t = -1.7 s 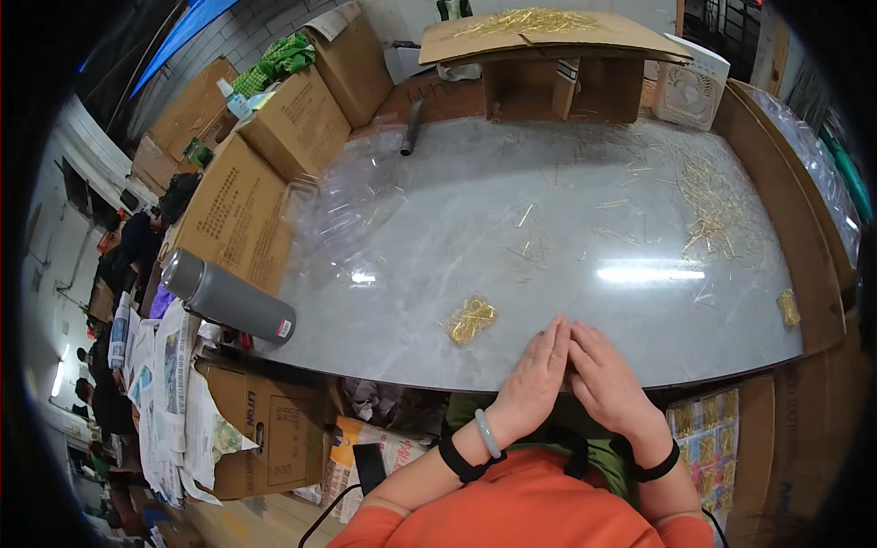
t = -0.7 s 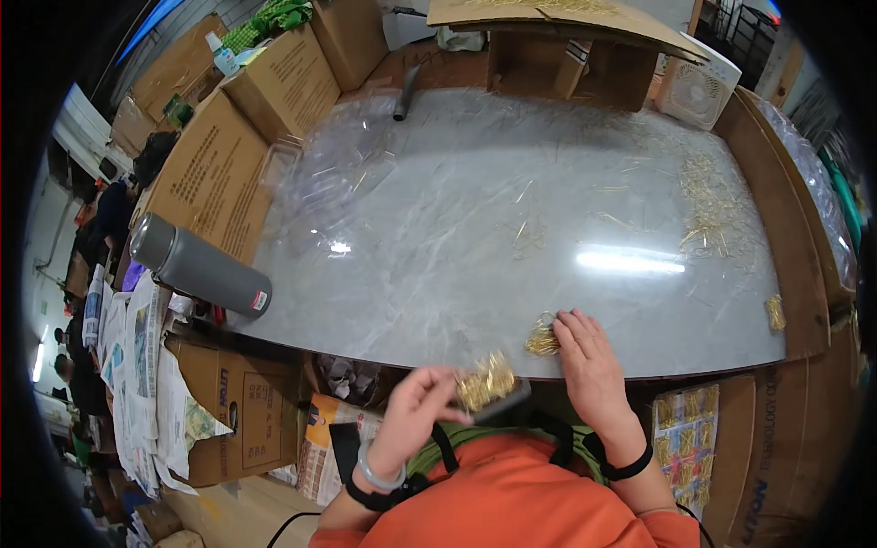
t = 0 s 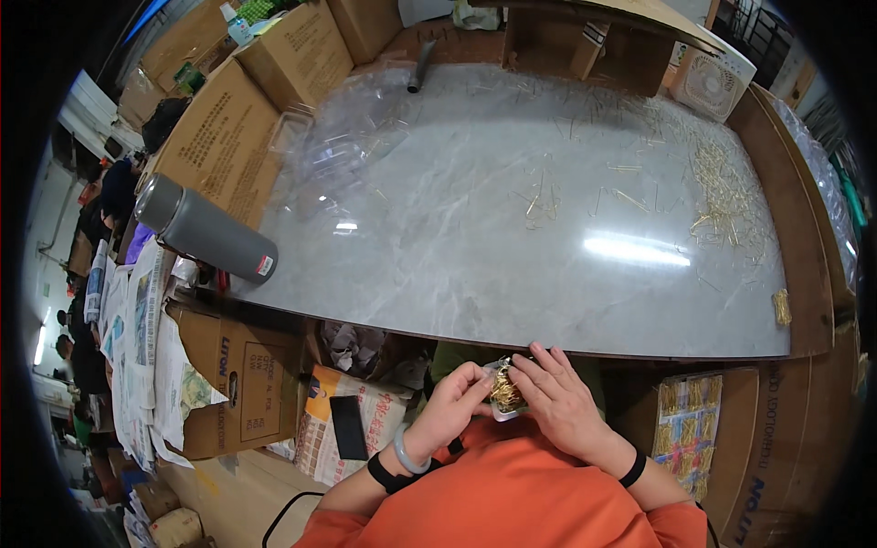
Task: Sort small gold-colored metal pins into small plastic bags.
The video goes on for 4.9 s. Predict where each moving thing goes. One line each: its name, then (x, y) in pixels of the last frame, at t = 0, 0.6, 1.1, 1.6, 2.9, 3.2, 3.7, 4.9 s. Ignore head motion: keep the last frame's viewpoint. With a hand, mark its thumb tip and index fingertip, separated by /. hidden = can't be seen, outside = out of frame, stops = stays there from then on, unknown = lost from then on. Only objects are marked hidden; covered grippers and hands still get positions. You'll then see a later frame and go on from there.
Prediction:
small clear plastic container of gold pins: (506, 390) (538, 311) (556, 310) (559, 306) (552, 306) (548, 307) (543, 311) (554, 306)
left hand: (486, 377)/(493, 383) (524, 317)/(514, 280) (554, 342)/(527, 273) (552, 337)/(537, 274) (548, 335)/(535, 274) (549, 335)/(537, 274) (549, 338)/(537, 273) (550, 330)/(539, 276)
right hand: (531, 400)/(514, 370) (541, 322)/(550, 291) (572, 340)/(590, 291) (588, 304)/(592, 285) (559, 326)/(575, 291) (566, 307)/(576, 279) (555, 304)/(563, 293) (574, 301)/(573, 275)

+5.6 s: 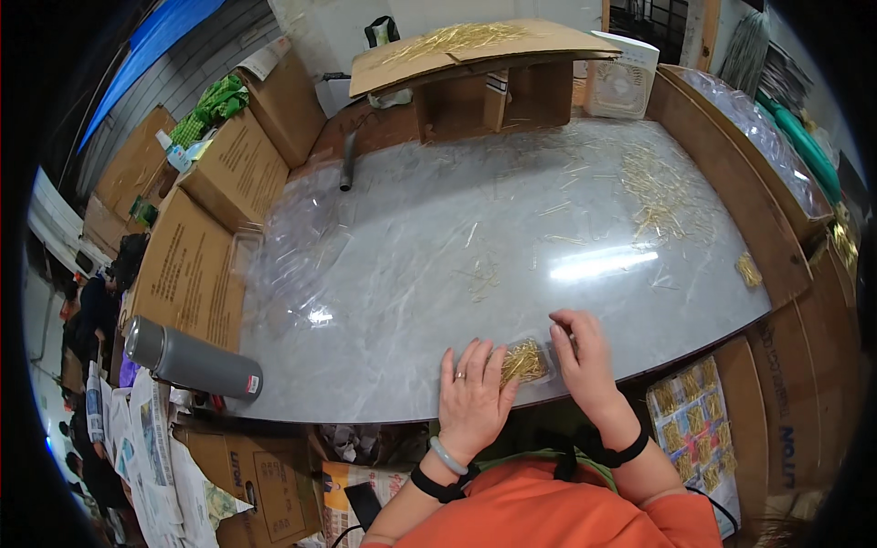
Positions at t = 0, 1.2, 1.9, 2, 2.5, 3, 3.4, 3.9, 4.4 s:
small clear plastic container of gold pins: (522, 363) (521, 365) (520, 356) (523, 354) (523, 364) (519, 362) (523, 366) (522, 365) (532, 347)
left hand: (515, 380)/(503, 347) (512, 378)/(496, 336) (534, 378)/(501, 342) (535, 374)/(504, 337) (534, 385)/(506, 345) (532, 390)/(501, 347) (538, 401)/(503, 344) (521, 414)/(473, 333) (544, 396)/(515, 347)
right hand: (548, 337)/(547, 322) (549, 339)/(546, 321) (552, 326)/(558, 323) (546, 321)/(551, 320) (539, 348)/(535, 322) (519, 370)/(518, 330) (522, 372)/(528, 331) (513, 386)/(516, 341) (529, 376)/(539, 313)

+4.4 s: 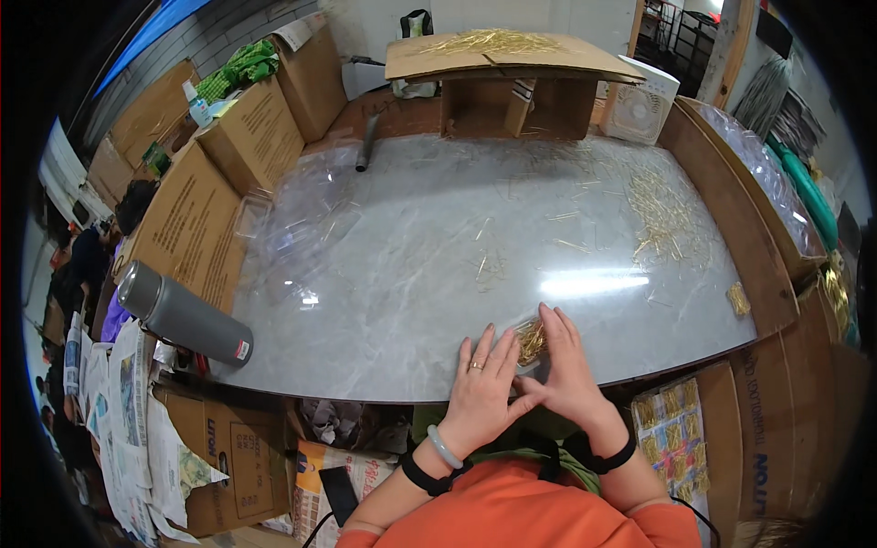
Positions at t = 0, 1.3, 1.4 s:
left hand: (536, 391)/(513, 340) (521, 362)/(515, 327) (522, 362)/(515, 326)
right hand: (523, 371)/(539, 310) (536, 352)/(544, 318) (534, 350)/(540, 319)

